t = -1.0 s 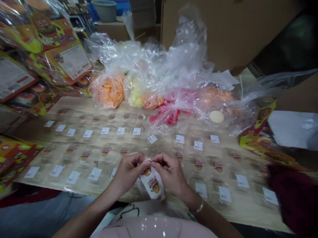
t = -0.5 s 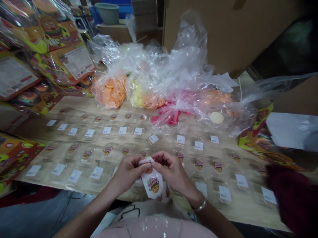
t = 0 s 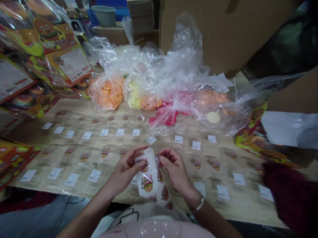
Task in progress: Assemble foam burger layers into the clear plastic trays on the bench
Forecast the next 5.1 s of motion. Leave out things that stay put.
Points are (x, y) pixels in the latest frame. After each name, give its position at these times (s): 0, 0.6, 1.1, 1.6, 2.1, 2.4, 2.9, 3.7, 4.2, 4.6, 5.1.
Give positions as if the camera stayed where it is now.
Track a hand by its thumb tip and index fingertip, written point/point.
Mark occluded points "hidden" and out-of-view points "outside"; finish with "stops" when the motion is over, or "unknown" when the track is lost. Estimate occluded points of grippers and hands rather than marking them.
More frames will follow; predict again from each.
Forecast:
white sheet of burger stickers: (152, 180) (154, 191) (67, 237) outside (23, 175) (24, 179) (28, 174) (28, 168) (27, 169) (27, 169) (19, 175)
burger logo sticker: (160, 163) (154, 160) (146, 158) (112, 145) (95, 131) (83, 120) (81, 119) (80, 120) (81, 120) (81, 122) (79, 118)
left hand: (146, 162)/(148, 150) (141, 166)/(141, 162) unknown
right hand: (159, 158)/(158, 157) (155, 163)/(149, 165) (141, 164)/(139, 160) (91, 148)/(97, 148) (73, 130)/(80, 130) (66, 119)/(68, 120) (68, 117)/(68, 119) (64, 119)/(68, 119) (65, 120)/(69, 120) (67, 120)/(63, 117) (83, 127)/(85, 130)

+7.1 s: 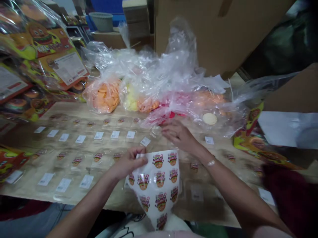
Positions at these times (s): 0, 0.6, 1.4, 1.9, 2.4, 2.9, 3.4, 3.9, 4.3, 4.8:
white sheet of burger stickers: (157, 185) (146, 207) (139, 212) (138, 213) (146, 213) (146, 210) (146, 174) (149, 173) (152, 172) (152, 173)
burger logo sticker: hidden hidden hidden hidden (154, 173) (154, 164) (156, 135) (161, 135) stops
left hand: (149, 161)/(138, 161) (148, 170)/(142, 152) (145, 183)/(149, 190) (150, 179)/(143, 188) (151, 176)/(144, 188) (155, 178)/(151, 188) (155, 150)/(157, 152) (155, 154)/(157, 155) stops
right hand: (163, 134)/(160, 133) (154, 174)/(153, 160) (153, 183)/(151, 177) (153, 177)/(153, 177) (154, 175)/(151, 168) (159, 175)/(154, 175) (155, 133)/(155, 133) (160, 133)/(158, 133) stops

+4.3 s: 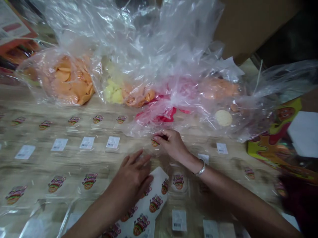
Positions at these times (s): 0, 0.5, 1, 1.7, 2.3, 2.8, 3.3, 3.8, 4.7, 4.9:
white sheet of burger stickers: (145, 208) (146, 209) (144, 208) outside outside outside outside (186, 207) (197, 202) (197, 202)
burger logo sticker: hidden hidden hidden (168, 204) (176, 215) (183, 225) (230, 193) (207, 138) (203, 136) (202, 136)
left hand: (149, 175)/(153, 173) (149, 175)/(150, 174) (152, 168)/(152, 170) (147, 197)/(150, 181) outside outside outside (201, 176)/(205, 174) (197, 177)/(203, 175) (196, 177)/(203, 176)
right hand: (155, 138)/(152, 138) (155, 139)/(152, 138) (155, 139)/(152, 141) (167, 202)/(163, 176) outside/(164, 217) (190, 228)/(183, 227) (237, 197)/(231, 191) (209, 136)/(207, 136) (202, 132)/(201, 135) (201, 133)/(199, 136)

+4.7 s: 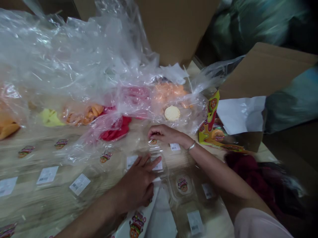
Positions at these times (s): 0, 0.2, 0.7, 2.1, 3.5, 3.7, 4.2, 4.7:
white sheet of burger stickers: (149, 215) (150, 214) (150, 213) outside hidden outside outside outside
left hand: (149, 186)/(159, 181) (149, 186)/(159, 181) (150, 186)/(158, 183) outside outside outside outside outside
right hand: (151, 138)/(150, 141) (151, 139)/(150, 142) (151, 138)/(150, 141) (165, 204)/(153, 192) outside outside outside outside

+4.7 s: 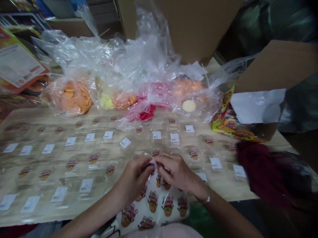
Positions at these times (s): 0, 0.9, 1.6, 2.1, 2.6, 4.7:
white sheet of burger stickers: (153, 202) (158, 200) (159, 197) (127, 150) (137, 132) (130, 143)
burger logo sticker: hidden (152, 166) (154, 156) (165, 126) (156, 119) (157, 121)
left hand: (154, 166)/(153, 173) (150, 166)/(154, 150) (147, 168)/(157, 169) (149, 124)/(151, 121) (145, 108)/(146, 107) (144, 125)/(154, 123)
right hand: (160, 167)/(154, 170) (158, 156)/(157, 160) (155, 157)/(153, 146) (166, 122)/(166, 124) (154, 116)/(154, 119) (156, 117)/(155, 119)

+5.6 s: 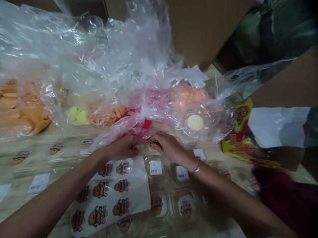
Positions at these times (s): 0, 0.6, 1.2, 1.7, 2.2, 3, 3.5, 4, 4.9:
white sheet of burger stickers: hidden (98, 230) outside hidden outside outside outside (196, 206) (199, 208)
burger logo sticker: hidden hidden hidden hidden hidden outside (251, 194) (194, 122) (200, 139)
right hand: (154, 144)/(152, 145) (150, 149)/(148, 152) outside/(143, 231) outside outside outside (256, 197)/(243, 192) (194, 122)/(193, 123) (199, 138)/(199, 139)

